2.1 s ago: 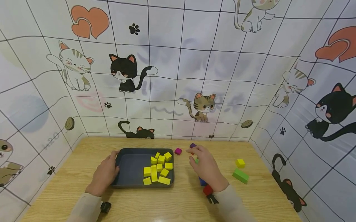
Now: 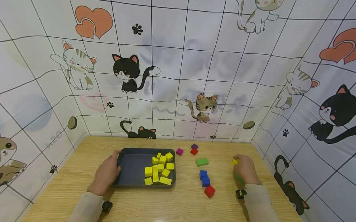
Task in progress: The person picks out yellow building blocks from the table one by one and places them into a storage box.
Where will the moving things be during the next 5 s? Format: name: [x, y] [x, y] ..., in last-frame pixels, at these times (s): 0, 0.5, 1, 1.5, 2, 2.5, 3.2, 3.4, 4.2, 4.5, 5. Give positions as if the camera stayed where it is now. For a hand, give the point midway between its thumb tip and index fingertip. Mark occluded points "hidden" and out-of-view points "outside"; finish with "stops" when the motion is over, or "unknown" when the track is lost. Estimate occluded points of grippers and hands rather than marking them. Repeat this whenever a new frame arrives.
yellow cube block: [236, 162] [235, 162] [231, 159] [224, 155] [207, 152] [183, 152] [154, 157] [148, 158] [143, 164] stops
right hand: [237, 162] [237, 161] [233, 158] [224, 155] [208, 153] [183, 152] [154, 159] [149, 160] [144, 163] stops

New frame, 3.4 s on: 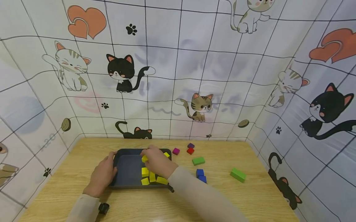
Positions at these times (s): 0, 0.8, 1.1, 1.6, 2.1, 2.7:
yellow cube block: [145, 158] [140, 164] [140, 165] [142, 163] stops
right hand: [146, 160] [141, 164] [141, 163] [143, 163] [154, 166] [183, 164]

